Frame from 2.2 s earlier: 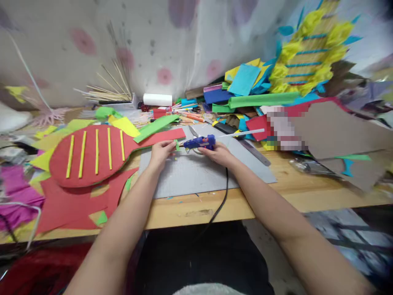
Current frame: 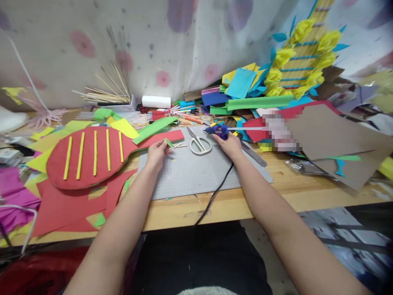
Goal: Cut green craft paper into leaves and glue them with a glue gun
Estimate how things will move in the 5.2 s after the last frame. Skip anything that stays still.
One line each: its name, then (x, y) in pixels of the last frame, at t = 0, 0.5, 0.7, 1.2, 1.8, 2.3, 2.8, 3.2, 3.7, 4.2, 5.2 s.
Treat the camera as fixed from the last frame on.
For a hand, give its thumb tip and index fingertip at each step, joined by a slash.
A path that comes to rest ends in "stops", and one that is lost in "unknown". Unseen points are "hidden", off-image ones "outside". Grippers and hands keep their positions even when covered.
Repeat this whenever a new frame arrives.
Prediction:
left hand: (170, 139)/(168, 142) (173, 140)/(171, 142) (175, 141)/(173, 143) (177, 142)/(173, 144) (175, 141)/(173, 142) (176, 142)/(174, 141) (175, 141)/(173, 142) (175, 140)/(172, 142) (177, 141)/(172, 143) (162, 134)/(159, 145) (173, 145)/(173, 147)
right hand: (212, 135)/(218, 133) (196, 151)/(202, 147) (175, 153)/(180, 140) (176, 150)/(181, 143) (175, 150)/(177, 148) (174, 150)/(178, 147) (175, 149)/(175, 148) (175, 148)/(173, 148) (175, 147)/(174, 150) (175, 145)/(174, 150) (179, 144)/(178, 149)

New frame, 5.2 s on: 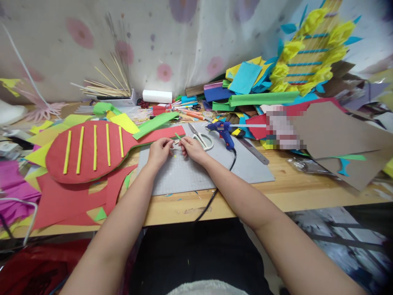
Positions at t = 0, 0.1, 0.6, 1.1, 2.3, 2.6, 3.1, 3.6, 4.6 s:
right hand: (180, 140)/(179, 146) (179, 140)/(179, 146) (178, 143)/(177, 150) (179, 143)/(177, 148) (178, 144)/(179, 150) (179, 141)/(179, 147) (179, 141)/(179, 147) (176, 142)/(178, 149) (197, 142)/(201, 135)

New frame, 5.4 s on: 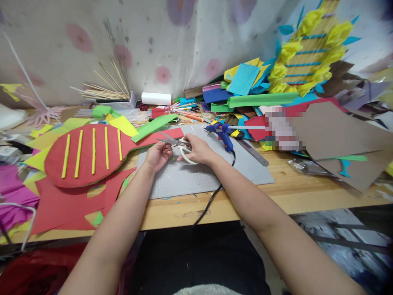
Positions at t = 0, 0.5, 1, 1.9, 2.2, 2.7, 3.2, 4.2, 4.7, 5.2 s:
left hand: (167, 142)/(165, 143) (168, 144)/(164, 145) (168, 140)/(167, 145) (169, 142)/(166, 147) (169, 142)/(165, 149) (168, 148)/(162, 152) (167, 150)/(160, 154) (172, 142)/(168, 144) (170, 142)/(167, 143) (171, 143)/(168, 141)
right hand: (177, 159)/(183, 144) (176, 162)/(184, 151) (181, 155)/(187, 149) (180, 155)/(188, 151) (181, 155)/(187, 149) (181, 156)/(189, 152) (178, 160)/(185, 152) (183, 147)/(191, 145) (179, 153)/(188, 151) (178, 155)/(184, 149)

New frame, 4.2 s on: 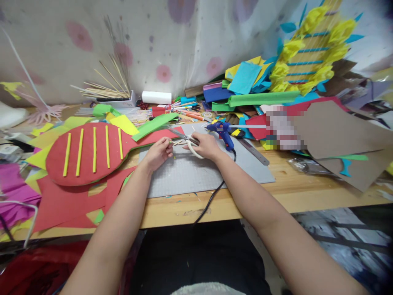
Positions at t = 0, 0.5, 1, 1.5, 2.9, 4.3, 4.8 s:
white-handled scissors: (187, 140) (183, 146) (182, 145) (183, 146) (185, 145) (182, 144) (194, 134)
right hand: (184, 146)/(192, 144) (180, 152)/(189, 150) (178, 154)/(185, 148) (180, 152)/(189, 149) (181, 155)/(188, 149) (180, 150)/(188, 148) (194, 142)/(199, 138)

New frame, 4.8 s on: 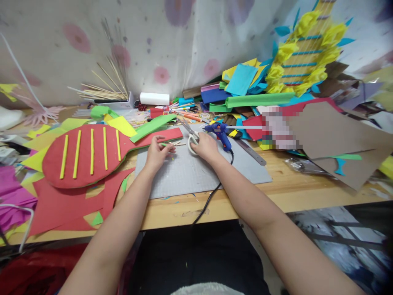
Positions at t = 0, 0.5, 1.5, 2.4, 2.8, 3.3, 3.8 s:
small rolled green paper piece: (165, 143) (170, 144) (166, 144) (169, 142) (167, 143) (164, 143) (160, 149)
white-handled scissors: (192, 135) (188, 136) (181, 146) (185, 144) (183, 146) (193, 136) (192, 138)
left hand: (174, 144)/(165, 139) (174, 145)/(174, 146) (169, 144)/(172, 144) (169, 145)/(171, 148) (169, 145)/(174, 145) (168, 143)/(167, 140) (165, 150)/(163, 150)
right hand: (192, 143)/(197, 139) (185, 141)/(192, 138) (178, 153)/(185, 147) (182, 149)/(189, 146) (181, 154)/(188, 147) (192, 139)/(199, 139) (194, 144)/(201, 139)

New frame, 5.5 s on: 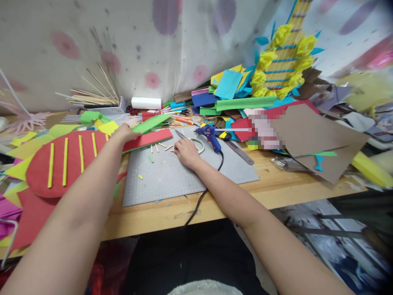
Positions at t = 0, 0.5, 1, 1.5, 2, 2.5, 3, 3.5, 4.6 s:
long green paper strip: (150, 124) (150, 121) (149, 117) (148, 113) (158, 132) (163, 123) (167, 132) (168, 132) (172, 130)
short wooden stick: (170, 147) (170, 147) (169, 148) (179, 141) (164, 151) (166, 149) (168, 150) (169, 149) (172, 146)
right hand: (174, 150)/(175, 149) (178, 146)/(171, 141) (174, 148)/(173, 146) (178, 138)/(182, 141) (167, 149)/(170, 149) (169, 148)/(175, 148) (172, 149)/(175, 149) (175, 148)/(177, 148) (172, 142)/(175, 146)

